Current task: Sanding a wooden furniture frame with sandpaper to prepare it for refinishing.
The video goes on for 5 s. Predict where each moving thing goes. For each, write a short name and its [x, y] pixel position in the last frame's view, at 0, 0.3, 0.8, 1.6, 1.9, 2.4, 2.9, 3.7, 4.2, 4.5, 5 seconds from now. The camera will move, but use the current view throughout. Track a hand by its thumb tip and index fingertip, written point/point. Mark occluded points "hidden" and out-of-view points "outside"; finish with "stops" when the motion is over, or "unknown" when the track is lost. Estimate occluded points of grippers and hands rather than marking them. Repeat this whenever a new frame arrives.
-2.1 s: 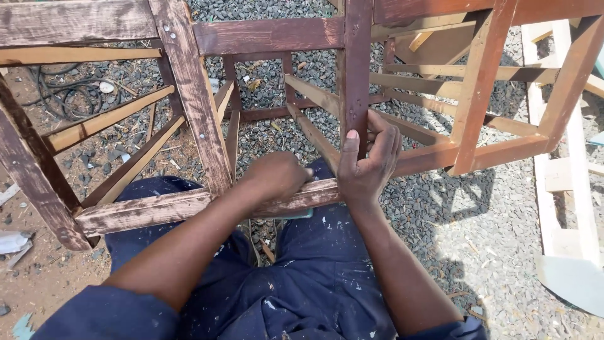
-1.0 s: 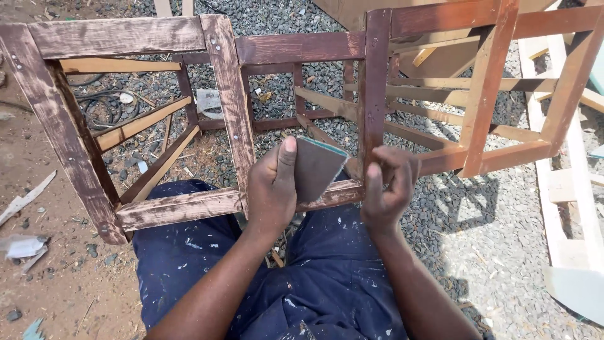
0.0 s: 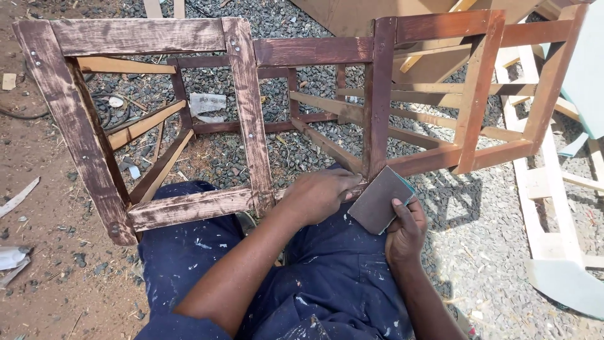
brown wooden furniture frame: [323, 104] [328, 101] [340, 99] [337, 99] [336, 101] [325, 99] [306, 102] [305, 102] [307, 98] [309, 98] [299, 104]
folded sheet of sandpaper: [380, 200] [382, 197] [386, 196] [382, 199] [383, 202] [384, 197] [385, 196] [304, 192] [305, 191] [300, 188] [299, 218]
left hand: [349, 191]/[358, 183] [330, 194]/[347, 185] [352, 189]/[350, 183] [354, 184]/[335, 187] [349, 195]/[332, 187] [323, 229]/[309, 191] [327, 225]/[300, 188] [289, 203]/[289, 202] [292, 207]/[284, 191] [292, 208]/[290, 194] [262, 199]/[278, 193]
right hand: [398, 201]/[398, 195] [399, 200]/[399, 193] [403, 198]/[402, 189] [400, 204]/[400, 193] [401, 205]/[401, 195] [401, 201]/[401, 190] [409, 195]/[398, 185] [291, 179]/[294, 167] [288, 179]/[291, 171] [285, 176]/[290, 161] [292, 205]/[304, 182]

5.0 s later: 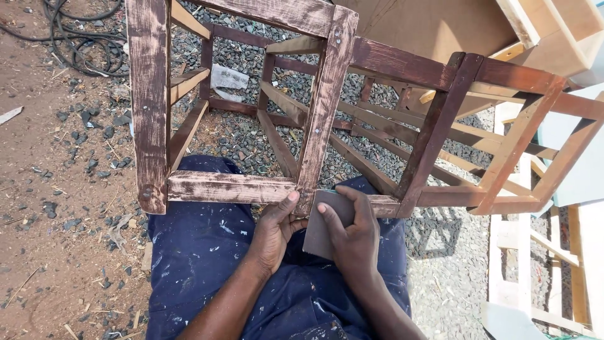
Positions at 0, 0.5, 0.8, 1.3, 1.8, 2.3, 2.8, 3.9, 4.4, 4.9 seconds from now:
folded sheet of sandpaper: [327, 225] [327, 229] [346, 221] [340, 205] [355, 209] [343, 210] [332, 189] [368, 170] [369, 196] [365, 197]
left hand: [293, 196]/[306, 194] [303, 191]/[308, 210] [314, 212]/[312, 211] [317, 214]/[311, 213] [308, 209]/[311, 209] [302, 206]/[306, 206] [326, 210]/[303, 228] [325, 221]/[327, 204] [349, 233]/[358, 203] [312, 201]/[312, 202]
right hand: [323, 210]/[340, 190] [318, 207]/[334, 190] [335, 200]/[347, 184] [326, 189]/[323, 187] [341, 194]/[339, 189] [348, 235]/[329, 186] [357, 189]/[319, 191] [382, 178]/[366, 169] [366, 215]/[366, 192] [360, 218]/[358, 198]

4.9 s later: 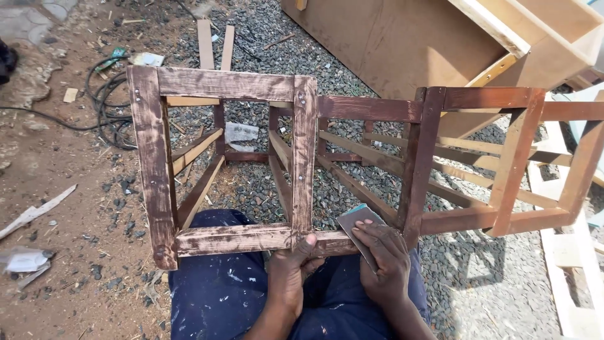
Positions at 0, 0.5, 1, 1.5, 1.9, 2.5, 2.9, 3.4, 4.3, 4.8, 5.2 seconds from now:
brown wooden furniture frame: [343, 144] [349, 140] [375, 150] [392, 158] [400, 170] [401, 175] [408, 178] [415, 174] [409, 172] [412, 177] [405, 178]
folded sheet of sandpaper: [361, 229] [361, 223] [420, 256] [404, 268] [379, 265] [379, 253] [367, 251] [358, 252] [376, 238] [377, 234] [351, 254]
left hand: [312, 239]/[315, 239] [306, 260]/[302, 282] [383, 245]/[375, 246] [389, 233]/[399, 231] [398, 234]/[374, 231] [405, 236]/[380, 213] [408, 235]/[384, 214] [413, 236]/[387, 208] [413, 231]/[382, 201] stops
right hand: [360, 251]/[353, 232] [359, 243]/[353, 224] [428, 273]/[429, 258] [423, 275]/[412, 267] [397, 263]/[387, 252] [395, 249]/[399, 233] [372, 250]/[383, 234] [365, 252]/[375, 233] [389, 239]/[397, 222] [391, 234]/[399, 219] [368, 248]/[376, 229]

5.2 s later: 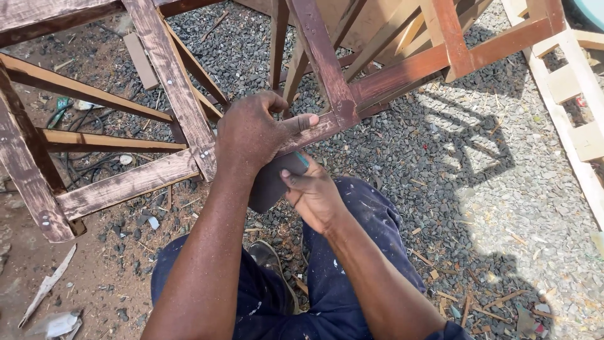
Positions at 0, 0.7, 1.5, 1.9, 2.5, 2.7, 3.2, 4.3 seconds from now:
brown wooden furniture frame: [281, 61] [280, 65] [275, 56] [275, 56] [270, 57] [270, 58] [266, 51] [265, 60]
folded sheet of sandpaper: [276, 181] [291, 169] [275, 180] [300, 164] [272, 206] [292, 216] [294, 219] [346, 200]
left hand: [316, 121]/[282, 110] [315, 120]/[283, 113] [315, 120]/[285, 113] [315, 123]/[286, 114] [313, 120]/[286, 112] [310, 132]/[293, 122] [296, 109]/[282, 137] [314, 144]/[323, 130]
right hand: [292, 167]/[295, 144] [306, 164]/[311, 144] [281, 174]/[288, 154] [312, 157]/[317, 136] [283, 200]/[273, 186] [305, 210]/[285, 205] [300, 205]/[296, 146] [359, 173]/[355, 137]

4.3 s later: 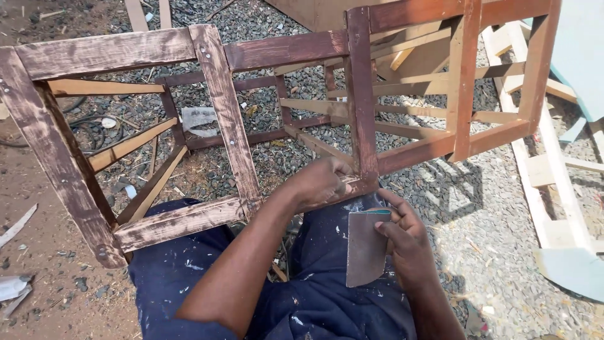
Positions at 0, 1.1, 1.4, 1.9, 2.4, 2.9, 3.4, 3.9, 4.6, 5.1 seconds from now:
brown wooden furniture frame: [311, 107] [302, 105] [305, 104] [321, 102] [327, 104] [320, 103] [307, 105] [301, 104] [297, 110] [309, 107]
folded sheet of sandpaper: [366, 246] [325, 236] [324, 234] [314, 254] [309, 173] [284, 204] [268, 197] [267, 199] [269, 202] [275, 198]
left hand: [344, 192]/[348, 176] [254, 180]/[206, 146] [252, 178]/[209, 147] [266, 180]/[226, 159] [260, 197]/[250, 174] [259, 200]/[248, 183] [261, 201]/[249, 184] [255, 205]/[242, 176] stops
right hand: [382, 228]/[378, 192] [340, 219]/[334, 196] [341, 218]/[335, 193] [322, 230]/[310, 216] [307, 164]/[312, 158] [278, 203]/[274, 203] [263, 185]/[265, 195] [261, 188]/[265, 188] [262, 188]/[264, 198] [271, 184]/[271, 194]

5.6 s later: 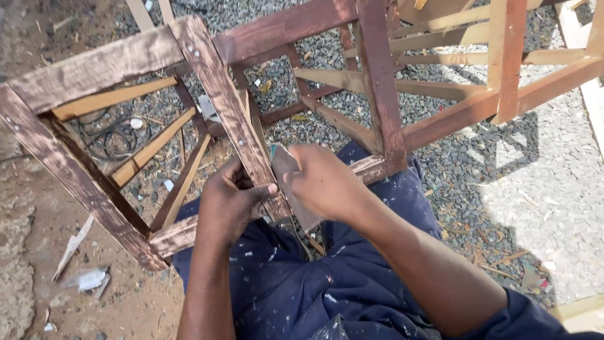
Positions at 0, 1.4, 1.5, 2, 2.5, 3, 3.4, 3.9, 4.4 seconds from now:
brown wooden furniture frame: [327, 77] [329, 75] [330, 73] [331, 75] [330, 75] [330, 74] [325, 75] [311, 82] [297, 86]
folded sheet of sandpaper: [293, 185] [321, 179] [318, 180] [323, 166] [303, 178] [332, 168] [331, 161] [289, 160] [281, 174]
left hand: [276, 192]/[260, 184] [272, 172]/[232, 153] [274, 178]/[232, 153] [274, 178]/[234, 151] [271, 174]/[233, 153] [288, 196]/[237, 157] [279, 189]/[231, 154] [265, 188]/[243, 152] [263, 190]/[236, 151]
right hand: [296, 174]/[295, 181] [323, 170]/[307, 143] [318, 175]/[304, 146] [326, 162]/[307, 136] [311, 197]/[303, 150] [312, 189]/[329, 147] [324, 173]/[319, 147] [287, 165]/[274, 168] [279, 185]/[276, 175]

